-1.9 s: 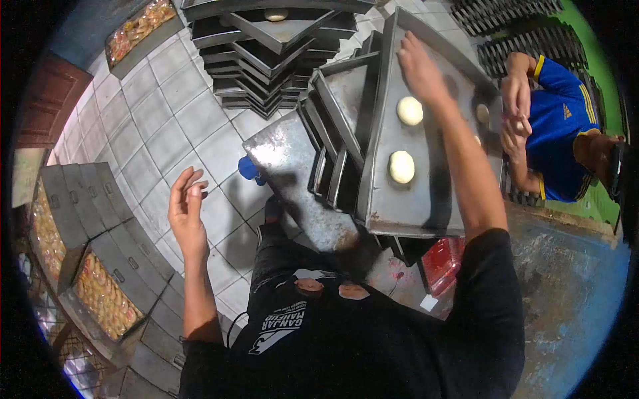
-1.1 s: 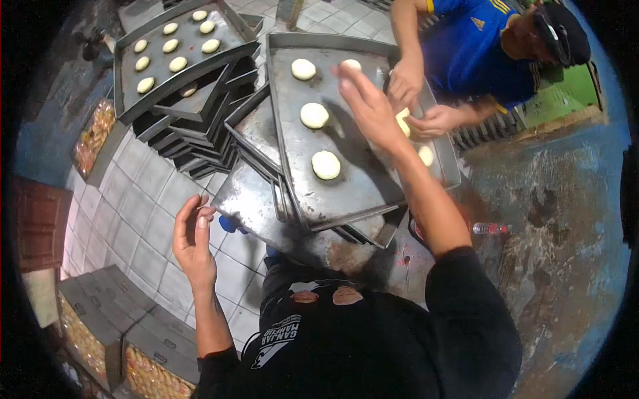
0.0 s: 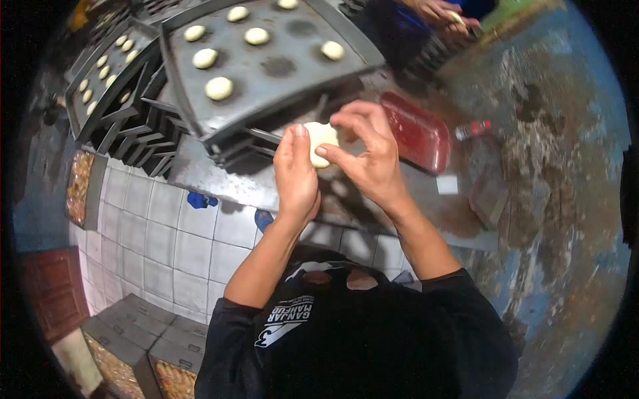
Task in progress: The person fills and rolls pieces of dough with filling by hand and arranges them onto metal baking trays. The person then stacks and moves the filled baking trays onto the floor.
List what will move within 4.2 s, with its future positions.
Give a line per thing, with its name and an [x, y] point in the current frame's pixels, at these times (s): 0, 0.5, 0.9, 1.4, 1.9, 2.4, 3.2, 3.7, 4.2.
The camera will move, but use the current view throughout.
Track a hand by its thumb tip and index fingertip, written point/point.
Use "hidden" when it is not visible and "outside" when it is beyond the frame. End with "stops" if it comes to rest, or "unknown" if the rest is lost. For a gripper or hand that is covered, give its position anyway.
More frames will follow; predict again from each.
round dough ball: [319, 143] [408, 239] [390, 229] [371, 150] [364, 127] [369, 145] [422, 217] [401, 233] [379, 210]
small metal spoon: [386, 187] [386, 187] [388, 187] [391, 138] [391, 135] [395, 173] [388, 183] stops
left hand: [303, 129]/[320, 127] [405, 231]/[402, 222] [395, 238]/[394, 224] [383, 158]/[377, 140] [377, 130]/[369, 116] [380, 150]/[378, 138] [450, 227]/[446, 217] [440, 250]/[431, 230] [405, 219]/[397, 188]
right hand: [327, 146]/[333, 125] [425, 242]/[425, 231] [403, 210]/[403, 206] [403, 145]/[402, 139] [404, 133]/[398, 134] [408, 183]/[408, 174] [445, 232]/[451, 217] [459, 245]/[466, 221] [399, 246]/[409, 216]

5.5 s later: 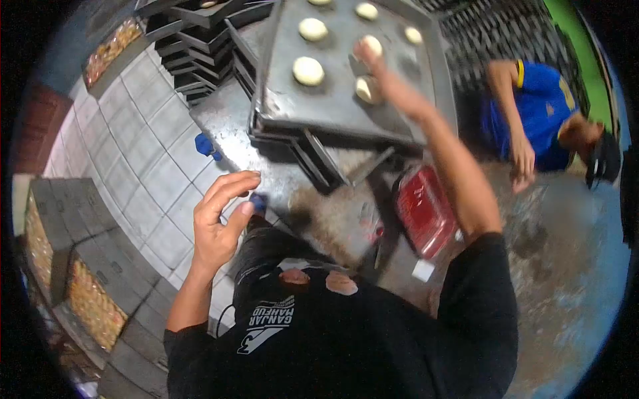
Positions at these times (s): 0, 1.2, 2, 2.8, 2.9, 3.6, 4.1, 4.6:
round dough ball: [318, 2] [318, 2] [318, 2] outside outside outside outside outside
round dough ball: [366, 90] [366, 90] [366, 90] [370, 92] [359, 96] outside outside outside
metal baking tray with spaced dough balls: [354, 58] [354, 58] [354, 58] [371, 55] [360, 57] outside outside outside
left hand: [249, 204]/[256, 184] [296, 276]/[297, 259] [195, 139]/[202, 124] [269, 85]/[275, 95] [254, 99]/[260, 104] outside [142, 2]/[128, 15] [143, 8]/outside
right hand: [368, 73]/[364, 52] [405, 248]/[394, 228] [288, 156]/[299, 106] [314, 266]/[318, 243] [317, 263]/[322, 239] [213, 152]/[219, 117] [190, 95]/[202, 70] [181, 114]/[188, 85]

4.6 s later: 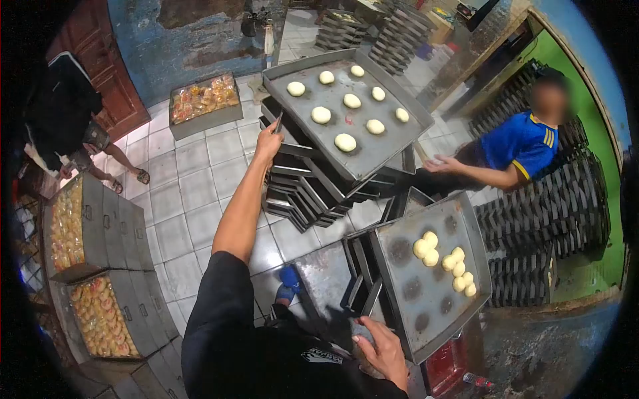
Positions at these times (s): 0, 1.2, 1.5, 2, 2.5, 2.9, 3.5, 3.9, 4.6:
left hand: [284, 136]/[282, 119] [211, 341]/[207, 335] [204, 349]/[200, 340] [170, 343]/[166, 336] [179, 355]/[173, 348] [182, 368]/[171, 362] [170, 356]/[148, 353] [151, 351]/[137, 351] [144, 353]/[136, 350]
right hand: [358, 338]/[365, 319] [303, 386]/[305, 376] [293, 387]/[296, 381] [276, 384]/[281, 378] [290, 378]/[295, 375] [299, 370]/[301, 367] [302, 371]/[305, 369] [295, 376]/[298, 373] [277, 385]/[283, 380]

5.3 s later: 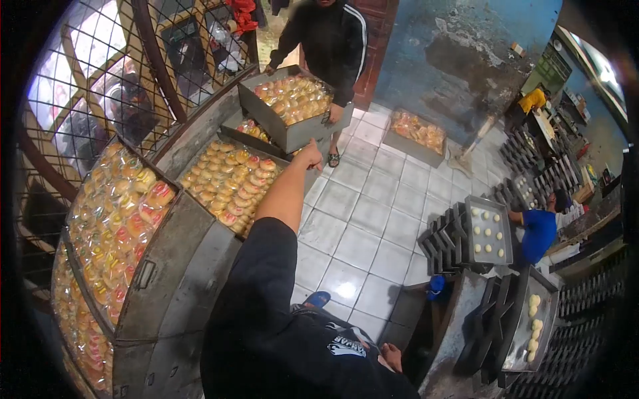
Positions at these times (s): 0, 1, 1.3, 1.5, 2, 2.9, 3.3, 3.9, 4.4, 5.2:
left hand: [319, 161]/[309, 140] [325, 269]/[322, 272] [322, 277]/[318, 281] [320, 274]/[318, 277] [357, 283]/[354, 283] [432, 254]/[428, 254] [438, 238]/[437, 240] [359, 254]/[356, 257] [327, 248]/[326, 250] [336, 251]/[335, 255]
right hand: [385, 344]/[382, 346] [387, 330]/[385, 331] [382, 340]/[382, 342] [380, 344]/[379, 346] [426, 375]/[434, 379] [467, 344]/[469, 341] [465, 296]/[468, 296] [436, 291]/[440, 284] [391, 311]/[394, 308] [388, 298]/[388, 300]

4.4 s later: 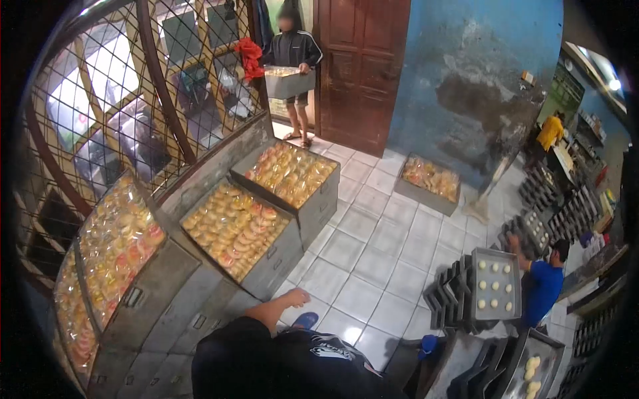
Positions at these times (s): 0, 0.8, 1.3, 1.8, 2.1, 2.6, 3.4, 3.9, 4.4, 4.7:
left hand: [309, 302]/[308, 303] [311, 308]/[311, 310] [354, 292]/[348, 293] [388, 175]/[383, 175] [439, 126]/[442, 119] [512, 88]/[517, 81] [524, 83]/[527, 78] [533, 88]/[534, 81] [500, 192]/[511, 193] [508, 202]/[507, 211]
right hand: [371, 368]/[376, 365] [369, 355]/[371, 356] [383, 331]/[384, 331] [418, 301]/[415, 307] [452, 244]/[450, 249] [495, 192]/[495, 198] [506, 192]/[504, 198] [495, 192]/[493, 200] [403, 200]/[397, 202] [371, 206]/[371, 206]

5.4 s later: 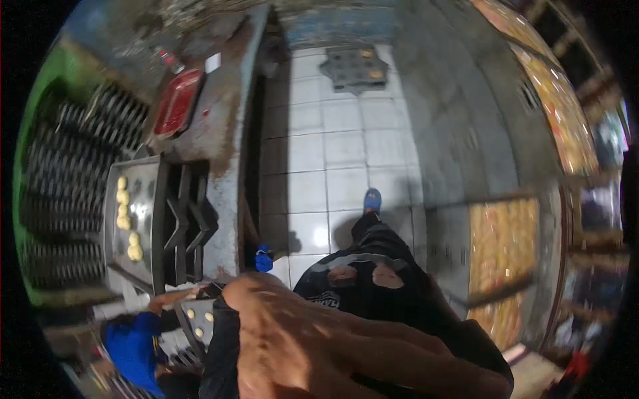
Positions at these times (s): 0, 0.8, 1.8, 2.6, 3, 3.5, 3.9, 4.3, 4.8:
small metal spoon: hidden [211, 107] [211, 107] [211, 107] [211, 107] [208, 109] [213, 109] [209, 115] [164, 73]
left hand: outside [213, 23]/[223, 24] [205, 164]/[197, 175] [179, 188]/[170, 190] [189, 116]/[187, 115] [214, 88]/[217, 91] [224, 111]/[227, 113] [217, 132]/[220, 134] [214, 124]/[216, 126]
right hand: [416, 275]/[414, 276] [271, 52]/[266, 58] [146, 119]/[150, 120] [184, 135]/[173, 131] [237, 38]/[237, 41] [213, 95]/[213, 96] [215, 94]/[218, 95] [211, 102]/[213, 105] [165, 72]/[165, 76]

